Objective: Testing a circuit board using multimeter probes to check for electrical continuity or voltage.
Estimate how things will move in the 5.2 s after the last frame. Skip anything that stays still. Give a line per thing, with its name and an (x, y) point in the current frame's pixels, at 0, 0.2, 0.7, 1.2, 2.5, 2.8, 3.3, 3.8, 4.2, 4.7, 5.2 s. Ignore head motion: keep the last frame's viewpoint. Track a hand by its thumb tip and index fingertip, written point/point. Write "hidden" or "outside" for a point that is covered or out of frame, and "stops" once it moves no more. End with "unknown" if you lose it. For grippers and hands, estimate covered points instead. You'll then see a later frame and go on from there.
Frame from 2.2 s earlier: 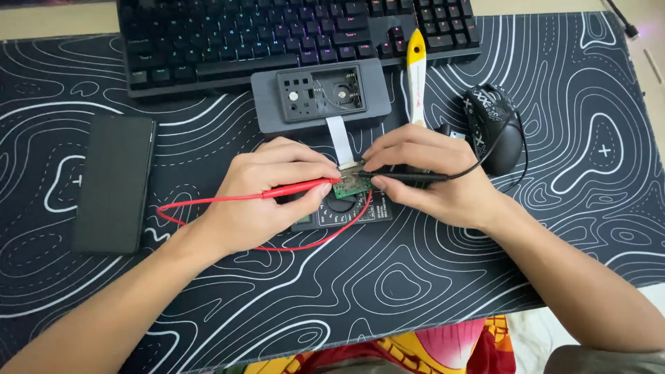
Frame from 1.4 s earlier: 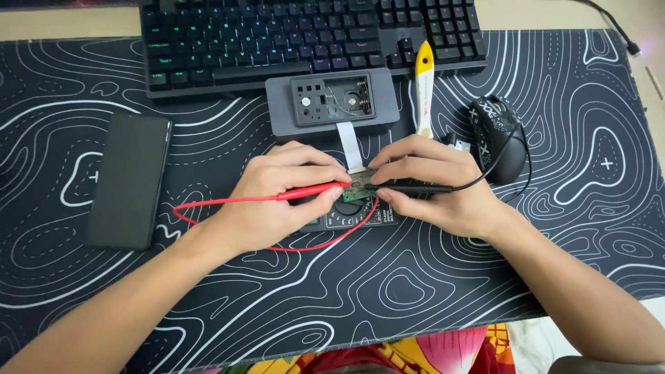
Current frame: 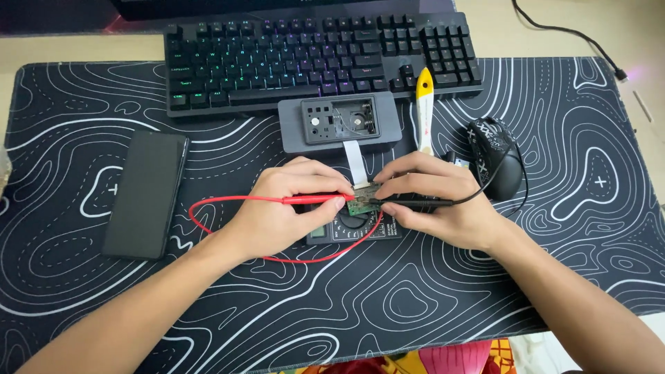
red multimeter probe: (316, 199) (320, 203) (318, 204) (321, 205) (320, 209) stops

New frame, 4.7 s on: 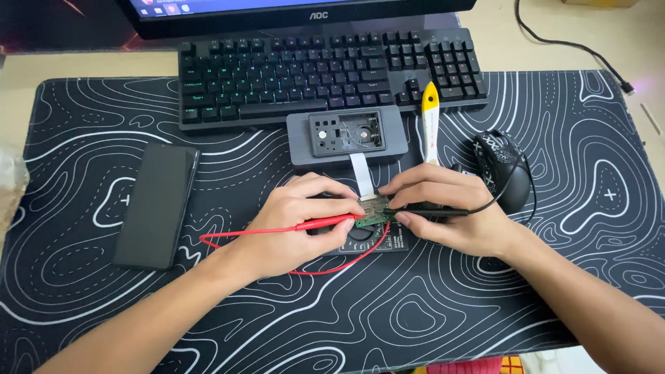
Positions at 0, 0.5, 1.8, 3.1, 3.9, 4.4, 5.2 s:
black multimeter probe: (431, 212) (425, 203) (419, 202) (420, 204) (424, 207) stops
right hand: (395, 210)/(388, 207) (393, 206)/(383, 201) (388, 205)/(377, 199) (389, 206)/(378, 201) stops

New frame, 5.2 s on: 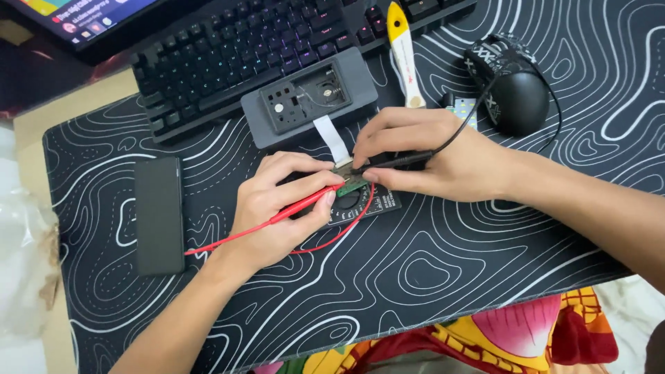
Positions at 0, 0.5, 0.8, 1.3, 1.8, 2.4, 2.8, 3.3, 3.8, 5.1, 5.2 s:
left hand: (332, 194)/(340, 183) (330, 196)/(338, 187) (332, 194)/(340, 184) (331, 194)/(341, 184) (329, 195)/(340, 185) (330, 194)/(342, 185) (331, 193)/(340, 184) (324, 193)/(336, 178) (329, 177)/(334, 171) (332, 186)/(340, 179) (332, 188)/(340, 179)

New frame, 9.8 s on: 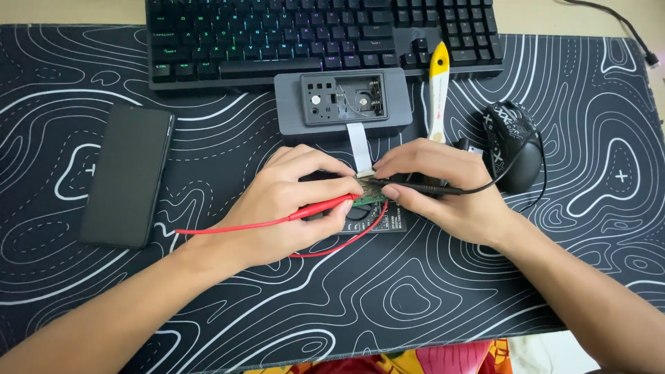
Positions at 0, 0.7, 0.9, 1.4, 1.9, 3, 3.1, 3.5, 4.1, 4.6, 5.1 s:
black multimeter probe: (421, 188) (430, 184) (431, 183) (437, 182) (439, 186) (430, 190) (430, 190) (428, 190) (422, 192) (427, 189) (427, 188)
right hand: (384, 191)/(377, 176) (394, 185)/(384, 175) (395, 185)/(386, 175) (399, 185)/(389, 175) (400, 189)/(391, 180) (393, 195)/(386, 184) (393, 194)/(386, 185) (392, 194)/(384, 182) (384, 193)/(377, 182) (390, 191)/(383, 182) (389, 190)/(382, 180)

